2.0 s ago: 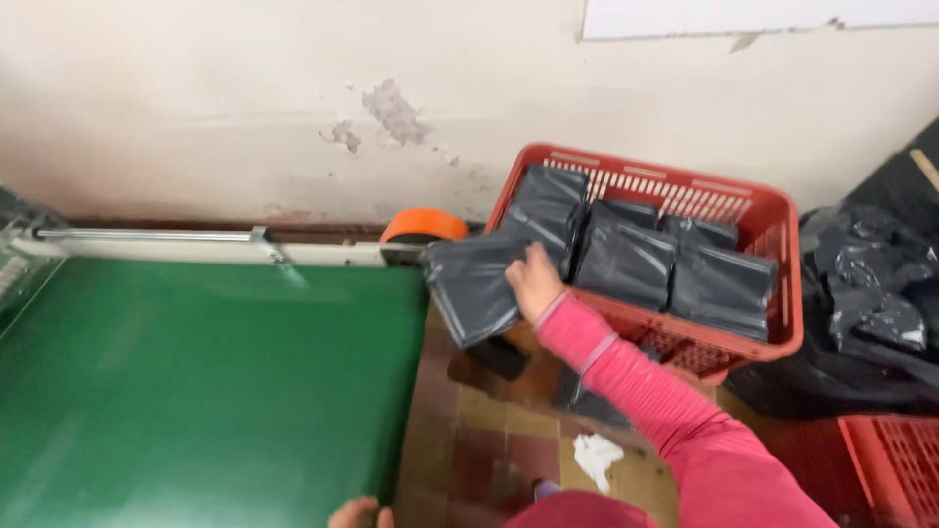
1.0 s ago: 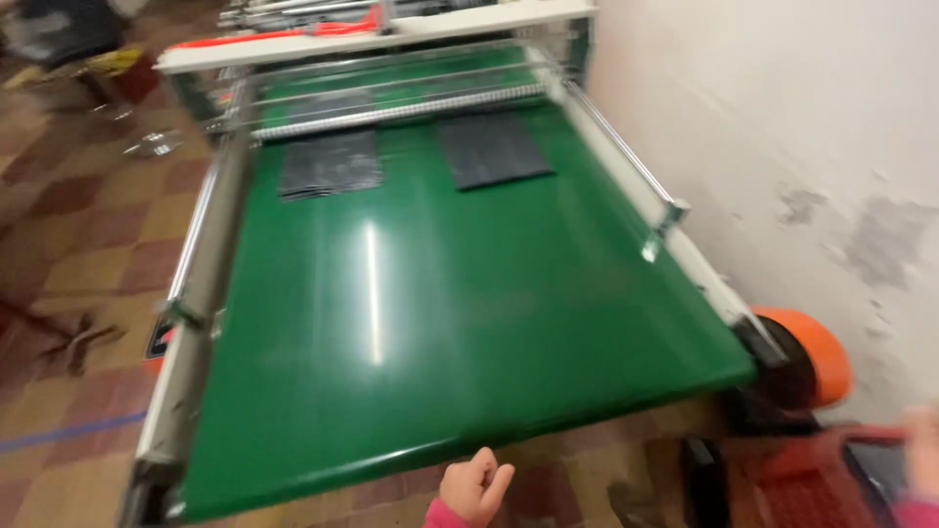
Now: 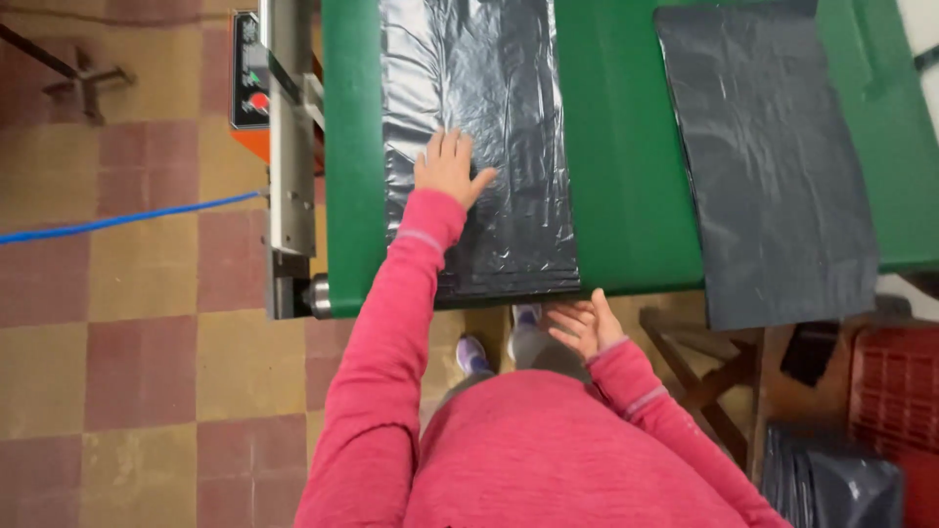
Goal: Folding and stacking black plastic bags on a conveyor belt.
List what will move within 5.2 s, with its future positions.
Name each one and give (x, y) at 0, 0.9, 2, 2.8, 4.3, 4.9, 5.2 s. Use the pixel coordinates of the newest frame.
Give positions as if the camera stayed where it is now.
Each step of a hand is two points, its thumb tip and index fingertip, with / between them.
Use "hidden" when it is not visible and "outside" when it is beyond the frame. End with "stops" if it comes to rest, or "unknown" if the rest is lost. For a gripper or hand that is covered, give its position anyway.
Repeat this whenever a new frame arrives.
black plastic bag: (477, 139) (506, 166) (509, 277) (485, 259) (542, 311) (488, 266) (488, 266)
black plastic bag: (766, 161) (766, 161) (766, 161) (766, 161) (766, 161) (780, 214) (814, 184)
left hand: (493, 176)/(469, 143) (479, 303)/(488, 289) (439, 283)/(432, 268) (428, 243)/(427, 232) (563, 303)/(540, 310) (781, 353)/(812, 343) (786, 247)/(804, 240)
right hand: (600, 290)/(574, 299) (582, 294)/(596, 276) (641, 229)/(606, 269) (511, 188)/(509, 170) (617, 338)/(607, 343) (737, 359)/(729, 337) (931, 264)/(931, 263)

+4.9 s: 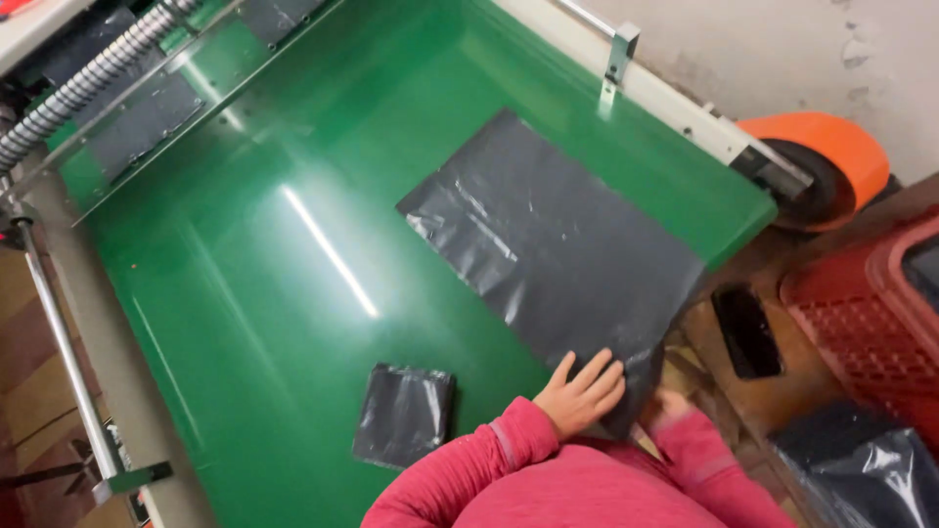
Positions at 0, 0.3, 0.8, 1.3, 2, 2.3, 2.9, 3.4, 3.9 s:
black plastic bag: (403, 415) (403, 415) (403, 415) (403, 415) (403, 415) (403, 415) (403, 415) (416, 380) (428, 345)
black plastic bag: (558, 257) (533, 238) (518, 163) (493, 178) (525, 224) (537, 240) (548, 242) (384, 341) (398, 355)
left hand: (602, 400)/(619, 379) (523, 312)/(536, 299) (439, 162)/(431, 164) (438, 189)/(461, 186) (502, 297)/(499, 293) (521, 254)/(523, 273) (504, 246)/(496, 248) (346, 336)/(332, 337) (377, 337)/(358, 332)
right hand: (650, 381)/(635, 360) (704, 244)/(699, 245) (521, 83)/(523, 50) (505, 126)/(496, 112) (529, 289)/(507, 268) (555, 312)/(540, 295) (571, 264)/(577, 254) (407, 351)/(409, 322) (407, 352)/(409, 324)

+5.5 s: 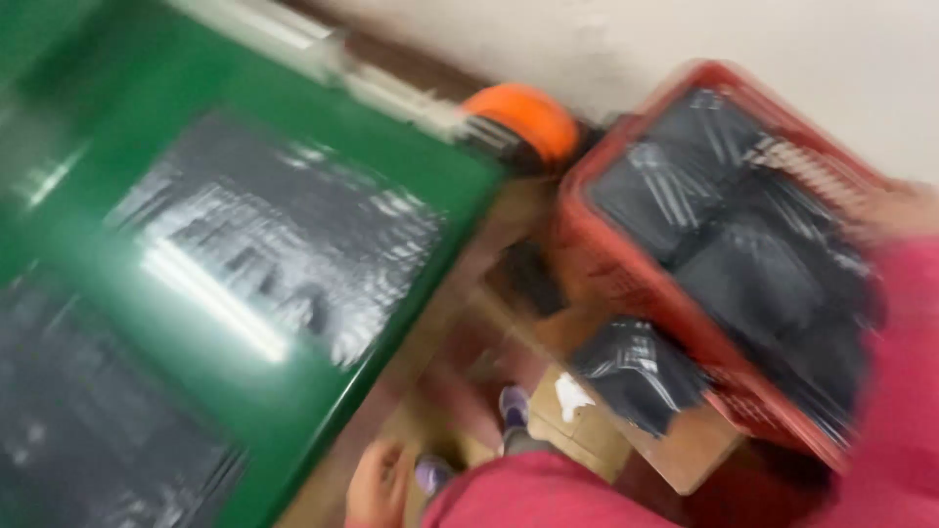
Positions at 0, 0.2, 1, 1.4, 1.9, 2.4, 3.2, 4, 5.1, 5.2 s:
black plastic bag: (95, 418) (95, 418) (54, 476) outside outside (155, 496) (110, 524) (258, 434) (195, 436) (195, 436)
black plastic bag: (279, 235) (279, 235) (279, 235) (279, 235) (279, 235) (279, 235) (279, 235) (279, 235) (142, 245) (99, 236)
left hand: (399, 456)/(393, 446) (394, 460)/(383, 450) outside outside outside outside outside (165, 479)/(166, 486) (245, 311)/(251, 296) (193, 268)/(207, 258)

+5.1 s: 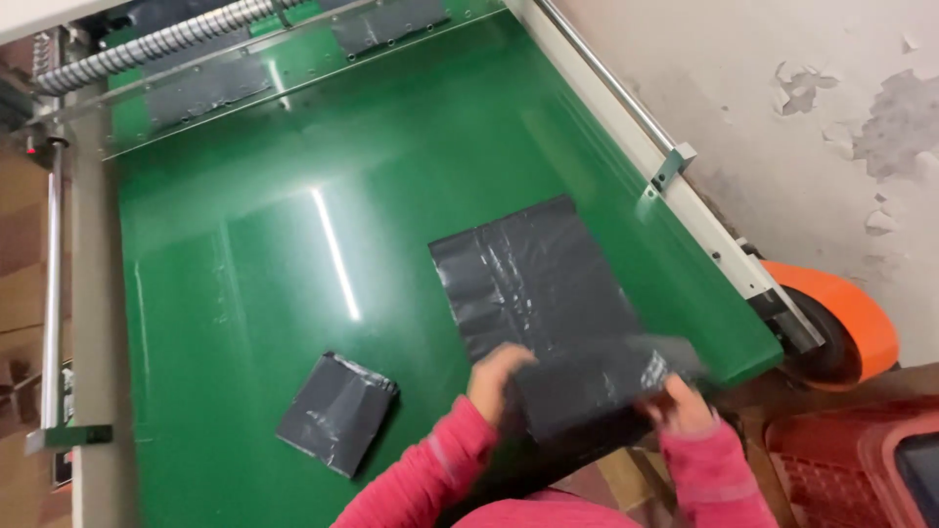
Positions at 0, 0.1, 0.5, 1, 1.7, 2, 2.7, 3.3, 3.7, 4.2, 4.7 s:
black plastic bag: (337, 414) (337, 414) (337, 414) (337, 414) (337, 414) (337, 414) (337, 414) (348, 423) (356, 429) (479, 449) hidden
black plastic bag: (550, 315) (535, 301) (525, 276) (524, 258) (544, 288) (569, 329) (554, 393) (311, 463) (315, 477) outside outside
left hand: (514, 375)/(528, 365) (469, 307)/(481, 302) (465, 285)/(457, 299) (474, 276)/(457, 288) (512, 368)/(494, 335) (550, 397)/(542, 397) (554, 362)/(537, 361) (331, 409)/(312, 411) (326, 426)/(311, 421) (493, 527)/(489, 508) outside
right hand: (669, 376)/(642, 362) (629, 319)/(609, 310) (538, 239)/(534, 214) (523, 238)/(520, 219) (572, 338)/(563, 327) (558, 408)/(543, 387) (605, 400)/(599, 389) (387, 437)/(395, 416) (349, 457)/(362, 402) (526, 521)/(542, 491) outside

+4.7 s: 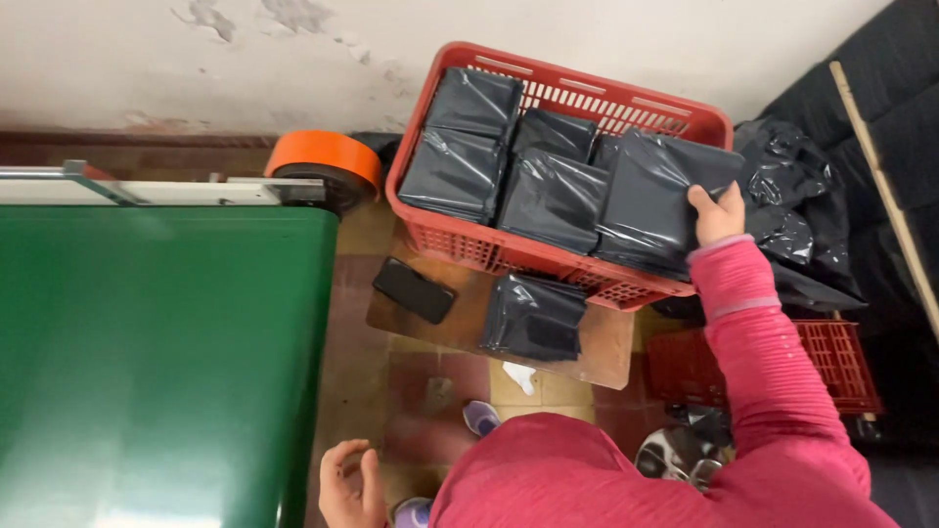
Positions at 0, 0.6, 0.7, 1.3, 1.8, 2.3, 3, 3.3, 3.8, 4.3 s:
left hand: (371, 455)/(358, 444) (408, 454)/(391, 449) (371, 520)/(349, 521) outside outside outside outside outside outside outside
right hand: (686, 192)/(696, 167) (553, 255)/(549, 245) (447, 385)/(431, 375) outside outside outside outside outside outside outside

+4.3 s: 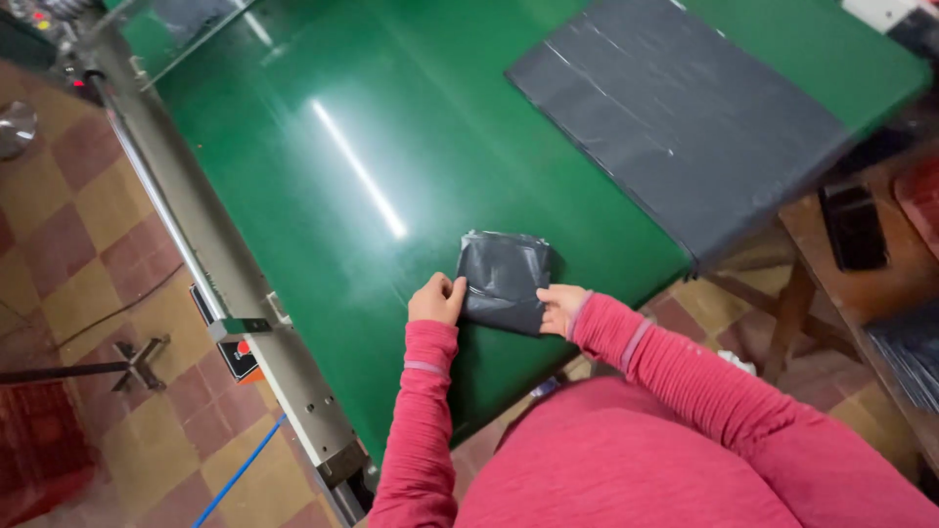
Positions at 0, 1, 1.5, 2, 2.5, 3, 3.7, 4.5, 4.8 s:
black plastic bag: (503, 282) (456, 257) (456, 257) (456, 257) (456, 257) (456, 257) (456, 257) hidden hidden
black plastic bag: (678, 117) (724, 128) (674, 89) (657, 88) (687, 101) (694, 140) (714, 200) (497, 231) (488, 222)
left hand: (461, 283)/(449, 297) (727, 203)/(747, 187) (595, 56)/(580, 58) (580, 72)/(612, 73) (619, 143)/(587, 109) (663, 120)/(647, 155) (674, 184)/(657, 170) (461, 212)/(444, 205) (457, 207)/(432, 196)
right hand: (540, 294)/(526, 298) (862, 209)/(850, 198) outside outside (752, 115)/(744, 104) (683, 210)/(678, 193) (763, 217)/(753, 226) (529, 241)/(538, 216) (513, 229)/(525, 212)

